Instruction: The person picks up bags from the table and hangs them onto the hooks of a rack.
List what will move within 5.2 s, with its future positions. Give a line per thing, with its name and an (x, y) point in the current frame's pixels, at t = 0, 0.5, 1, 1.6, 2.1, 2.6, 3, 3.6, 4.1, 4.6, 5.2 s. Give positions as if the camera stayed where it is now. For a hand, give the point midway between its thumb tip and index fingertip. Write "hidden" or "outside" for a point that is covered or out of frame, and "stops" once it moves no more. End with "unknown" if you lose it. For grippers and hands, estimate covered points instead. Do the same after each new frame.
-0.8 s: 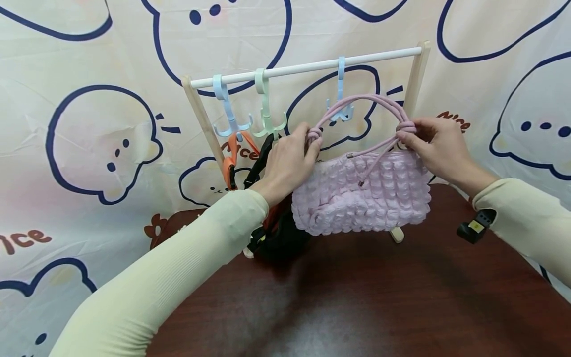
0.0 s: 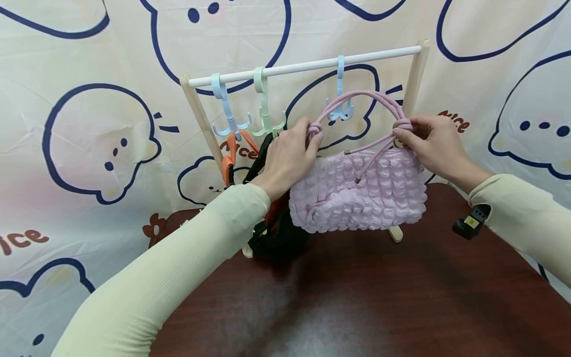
pink puffy handbag: (359, 189) (358, 189) (358, 190) (358, 190) (356, 190) (356, 192) (357, 192) (357, 196) (357, 197) stops
right hand: (391, 129) (389, 130) (388, 129) (388, 130) (384, 129) (383, 130) (381, 131) (379, 135) (379, 137) (377, 140) (376, 143)

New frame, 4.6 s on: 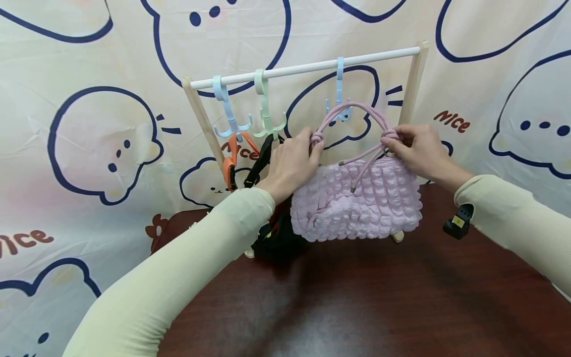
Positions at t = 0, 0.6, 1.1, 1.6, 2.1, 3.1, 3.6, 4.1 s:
left hand: (314, 143) (315, 146) (314, 147) (316, 148) (316, 149) (317, 158) (318, 164) (320, 165)
right hand: (377, 140) (376, 143) (375, 144) (376, 146) (375, 147) (371, 154) (368, 156) (364, 160)

